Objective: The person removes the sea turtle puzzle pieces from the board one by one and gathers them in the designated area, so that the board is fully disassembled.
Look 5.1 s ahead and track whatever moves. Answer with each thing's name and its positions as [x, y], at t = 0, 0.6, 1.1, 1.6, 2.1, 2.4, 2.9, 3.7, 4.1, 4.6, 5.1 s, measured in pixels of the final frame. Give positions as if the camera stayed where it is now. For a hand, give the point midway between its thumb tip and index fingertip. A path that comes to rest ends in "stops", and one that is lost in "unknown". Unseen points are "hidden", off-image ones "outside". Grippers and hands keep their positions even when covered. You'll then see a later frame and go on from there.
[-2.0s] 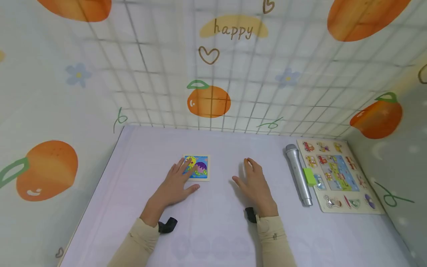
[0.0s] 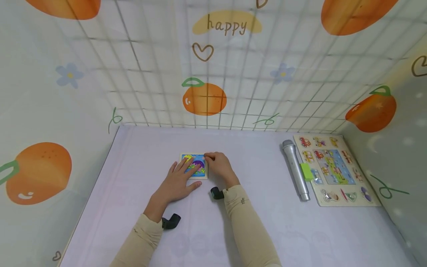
blue and purple corner puzzle piece: [202, 158] [202, 158] [202, 158] [201, 158] [200, 157] [203, 156] [216, 156] [248, 155] [259, 154] stops
right hand: [204, 156] [203, 155] [204, 154] [204, 153] [203, 156] [205, 156] [218, 155] [251, 153] [261, 153] stops

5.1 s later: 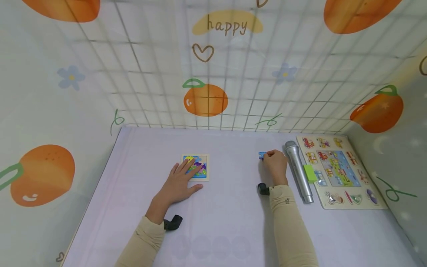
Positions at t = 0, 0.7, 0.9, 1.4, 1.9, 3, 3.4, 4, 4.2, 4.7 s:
right hand: [266, 155] [265, 155] [265, 156] [264, 155] [246, 155] [200, 160] [200, 160] [198, 158] [196, 158] [200, 157]

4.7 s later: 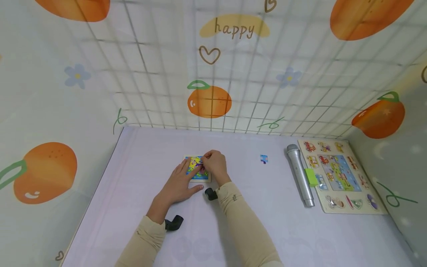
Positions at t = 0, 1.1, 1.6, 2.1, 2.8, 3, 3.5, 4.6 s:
blue, yellow and purple edge puzzle piece: [199, 159] [231, 158] [245, 158] [248, 158] [252, 158] stops
right hand: [202, 158] [233, 157] [247, 157] [250, 157] [254, 157] [254, 157] [254, 158] [249, 161]

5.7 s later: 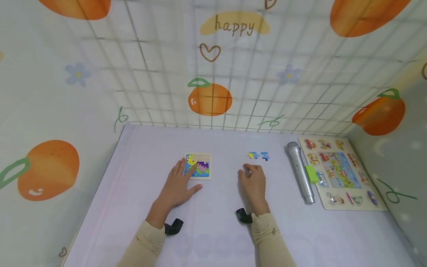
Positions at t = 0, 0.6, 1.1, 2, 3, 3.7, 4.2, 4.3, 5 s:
yellow turtle head puzzle piece: [191, 158] [191, 158] [191, 158] [191, 158] [191, 158] [190, 158] [195, 158] [197, 158] [211, 157]
right hand: [241, 168] [237, 165] [214, 158] [194, 157] [194, 155] [190, 156] [196, 156] [197, 155] [212, 155]

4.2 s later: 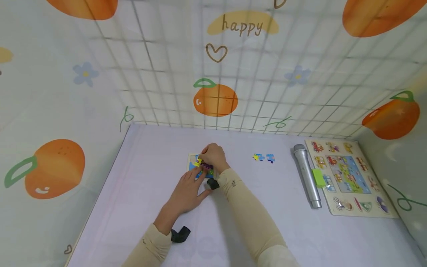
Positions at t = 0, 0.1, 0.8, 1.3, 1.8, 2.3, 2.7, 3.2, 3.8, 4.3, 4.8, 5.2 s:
yellow turtle head puzzle piece: [199, 159] [202, 159] [216, 158] [224, 157] [234, 156] [238, 156] [239, 157] stops
right hand: [200, 156] [202, 156] [217, 156] [225, 155] [235, 154] [238, 154] [239, 154] [238, 154] [238, 155] [232, 159] [222, 168] [220, 169]

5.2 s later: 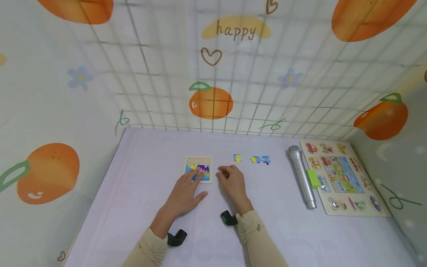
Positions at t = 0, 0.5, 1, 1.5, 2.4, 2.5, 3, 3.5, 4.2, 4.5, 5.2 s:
purple turtle shell puzzle piece: [206, 169] [206, 169] [206, 168] [207, 168] [207, 165] [207, 165] [211, 166] [219, 168] [244, 172] [253, 172] [265, 172]
right hand: [217, 171] [209, 168] [206, 168] [206, 168] [208, 163] [208, 163] [214, 164] [221, 166] [246, 170] [254, 170] [269, 169]

